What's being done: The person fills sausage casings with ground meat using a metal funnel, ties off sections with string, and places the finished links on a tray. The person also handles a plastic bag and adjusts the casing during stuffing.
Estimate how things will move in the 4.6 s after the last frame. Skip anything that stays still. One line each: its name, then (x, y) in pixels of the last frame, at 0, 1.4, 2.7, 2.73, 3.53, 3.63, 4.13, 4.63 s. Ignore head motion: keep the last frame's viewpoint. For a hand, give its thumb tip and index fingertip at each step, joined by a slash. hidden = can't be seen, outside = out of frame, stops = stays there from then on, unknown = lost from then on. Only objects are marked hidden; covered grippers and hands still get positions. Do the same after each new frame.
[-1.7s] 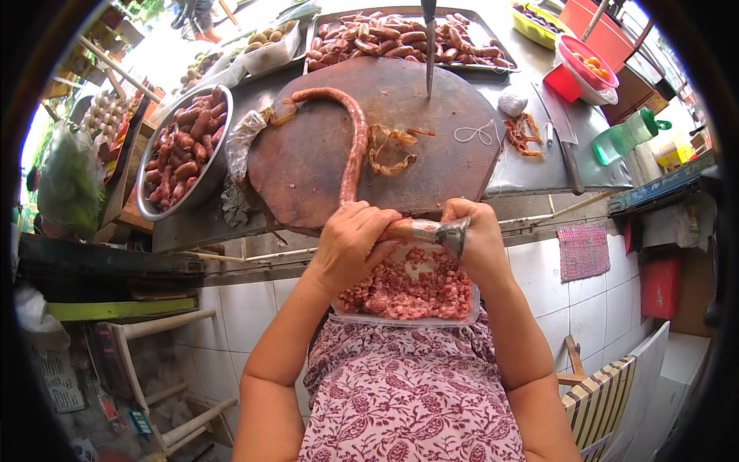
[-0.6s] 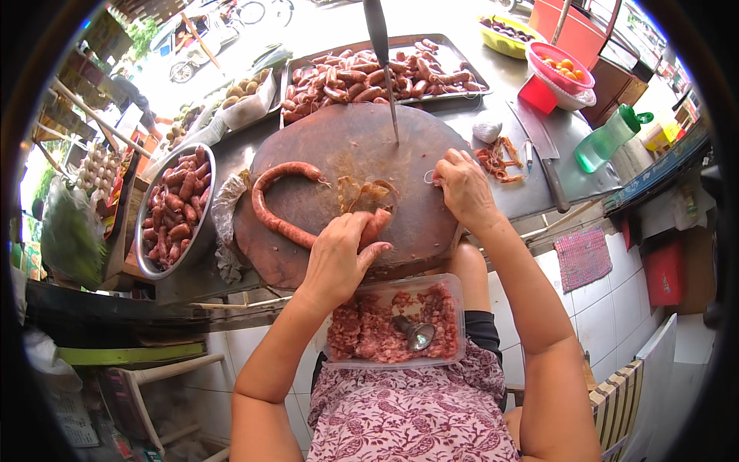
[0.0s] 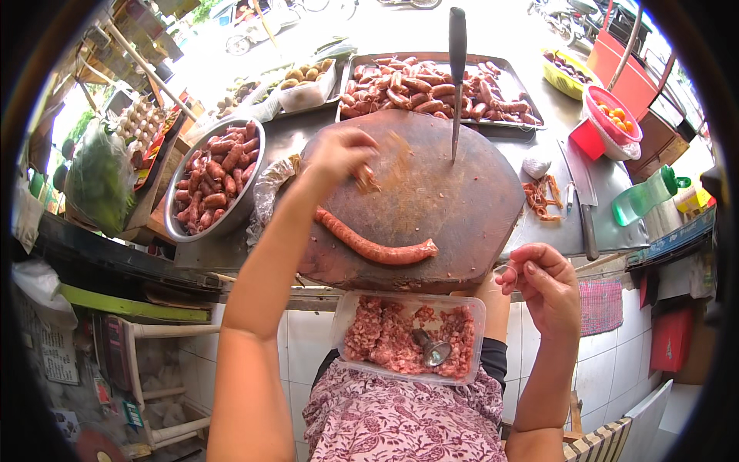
long stuffed sausage: (352, 239) (327, 228) (322, 234) (321, 236) (329, 228) (330, 221) (345, 202) (390, 209)
white string: (503, 268) hidden (453, 269) (449, 268) (483, 228) (483, 211) (468, 228) (484, 119)
brownish empty sausage casing: (365, 177) (300, 183) stops
left hand: (374, 159)/(375, 154) (413, 265)/(407, 230) (369, 246)/(405, 264) (369, 244)/(404, 261) (395, 225)/(411, 231) (380, 207)/(395, 209) (388, 181)/(386, 215) (445, 125)/(446, 127)
right hand: (521, 267)/(511, 254) (405, 278)/(406, 256) (430, 342)/(429, 337) (417, 350)/(414, 341) (588, 231)/(571, 236) (573, 211)/(560, 210) (539, 150)/(531, 153) (513, 129)/(514, 132)

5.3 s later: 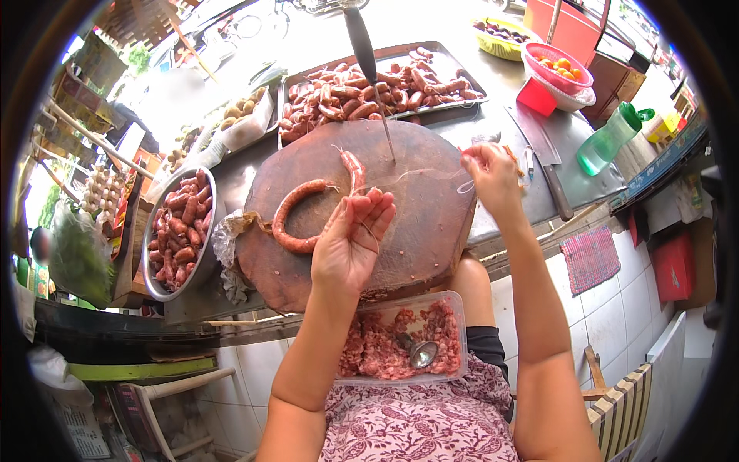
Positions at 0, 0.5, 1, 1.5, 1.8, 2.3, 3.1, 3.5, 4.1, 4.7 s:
long stuffed sausage: (296, 245) (296, 245) (296, 245) (296, 245) (296, 245) (296, 245) (299, 243) (325, 246) (303, 246) (311, 279)
white string: (433, 174) (422, 193) (400, 213) (454, 214) (463, 202) (457, 210) (455, 229) (460, 216) (465, 208) (472, 273)
left hand: (340, 202)/(362, 202) (329, 217)/(351, 200) (374, 228)/(394, 245) (396, 260)/(399, 246) (395, 251)/(396, 231) (377, 239)/(382, 241) (375, 187)/(360, 171) (346, 196)/(351, 159) (368, 237)/(386, 217) (378, 301)/(372, 259)
right hand: (456, 153)/(455, 156) (399, 235)/(399, 227) (420, 213)/(417, 210) (387, 255)/(398, 250) (396, 242)/(396, 244) (399, 242)/(399, 235) (393, 276)/(374, 260) (396, 248)/(392, 222) (390, 212)/(384, 202) (420, 325)/(412, 306)

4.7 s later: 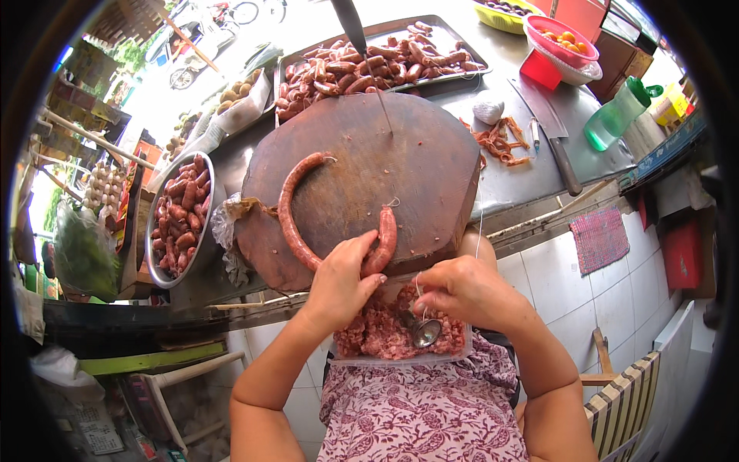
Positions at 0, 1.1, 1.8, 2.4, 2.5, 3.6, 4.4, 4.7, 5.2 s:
long stuffed sausage: (307, 256) (279, 264) (282, 266) (301, 266) (301, 253) (291, 218) (348, 194) (351, 190) (333, 220)
white string: (476, 248) (366, 222) (387, 232) hidden hidden (424, 183) (398, 120) (386, 110) (493, 178)
left hand: (379, 278)/(372, 235) (358, 247)/(389, 232) (357, 243)/(370, 262) (379, 281)/(373, 279) (365, 261)/(366, 259) (354, 225)/(358, 249) (384, 123)/(385, 135) (375, 112)/(378, 121) (395, 158)/(406, 159)
right hand: (421, 303)/(413, 283) (367, 257)/(349, 220) (384, 263)/(356, 228) (379, 232)/(380, 211) (355, 273)/(348, 225) (533, 114)/(522, 117) (410, 128)/(406, 118) (393, 115)/(387, 107) (398, 157)/(392, 153)

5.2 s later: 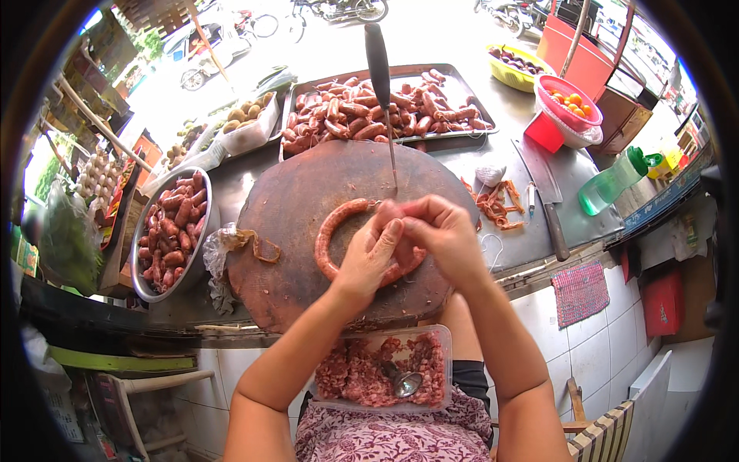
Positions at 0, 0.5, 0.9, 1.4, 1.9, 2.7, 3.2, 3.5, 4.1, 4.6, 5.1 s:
white string: (490, 248) (404, 172) (409, 177) (490, 244) (418, 237) (471, 260) (456, 285) (405, 301) (392, 297) (407, 298) (428, 254)
short sausage link: hidden (378, 180) (320, 105) hidden hidden hidden hidden hidden hidden hidden hidden
left hand: (400, 219)/(409, 219) (373, 195)/(365, 181) (331, 113)/(332, 108) (371, 216)/(371, 209) (364, 249)/(384, 239) (400, 308)/(389, 307) (399, 319)/(406, 308) (399, 312)/(396, 300) (387, 305)/(393, 298) (407, 284)/(408, 273) (398, 294)/(390, 271)
right hand: (402, 218)/(396, 212) (419, 166)/(421, 167) (418, 177)/(421, 177) (410, 212)/(408, 210) (396, 257)/(392, 251) (402, 301)/(405, 295) (397, 321)/(398, 319) (411, 297)/(412, 296) (399, 310)/(400, 303) (415, 319)/(400, 309) (429, 264)/(415, 258)

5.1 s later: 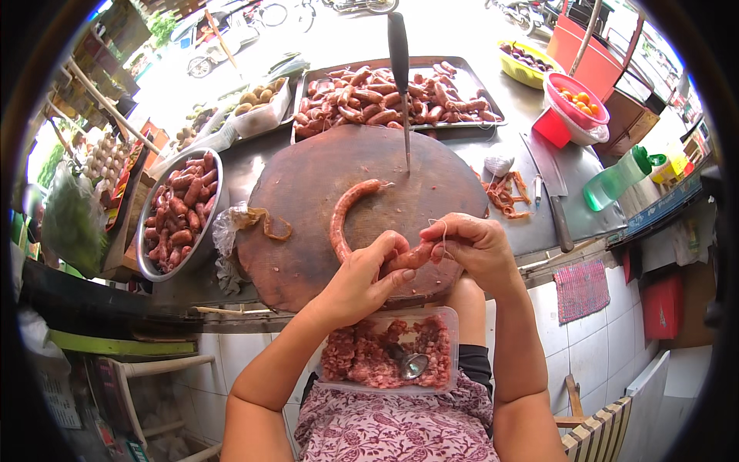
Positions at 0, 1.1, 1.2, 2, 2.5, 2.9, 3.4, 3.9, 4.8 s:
long stuffed sausage: (346, 254) (330, 235) (331, 234) (336, 255) (371, 209) (382, 187) (343, 192) stops
white string: (440, 234) (405, 289) (408, 285) (418, 285) (440, 212) (430, 159) (417, 222) (436, 219) (470, 219)
left hand: (410, 272)/(402, 250) (375, 256)/(392, 265) (362, 250)/(382, 259) (379, 267)/(378, 297) (370, 212)/(369, 231) (396, 150)/(397, 151) (411, 228)/(422, 229) (372, 236)/(400, 224) (417, 279)/(421, 255)
right hand: (440, 245)/(427, 237) (435, 299)/(421, 295) (451, 296)/(436, 292) (455, 189)/(448, 196) (494, 165)/(490, 167) (455, 151)/(458, 155) (436, 208)/(430, 208) (403, 271)/(407, 264) (424, 264)/(431, 271)

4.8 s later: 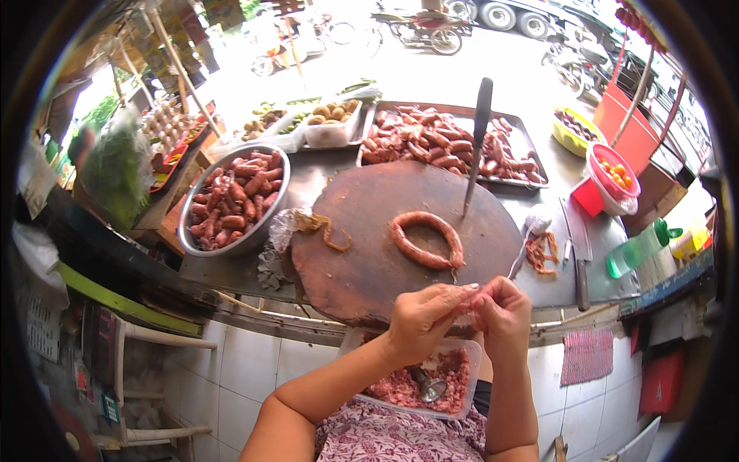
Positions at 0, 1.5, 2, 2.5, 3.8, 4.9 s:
long stuffed sausage: (400, 224) (407, 263) (392, 289) (396, 292) (413, 250) (398, 262)
white string: (515, 263) (485, 246) (440, 247) (454, 251) (468, 276) (510, 254)
left hand: (461, 307)/(470, 287) (421, 261)/(423, 256) (419, 252)/(431, 271) (422, 243)/(426, 266) (420, 263)/(401, 263) (457, 262)/(439, 270)
right hand: (470, 295)/(474, 303) (469, 266)/(474, 219) (437, 269)/(423, 243) (443, 267)/(435, 234) (522, 304)/(509, 310) (545, 236)/(542, 215)

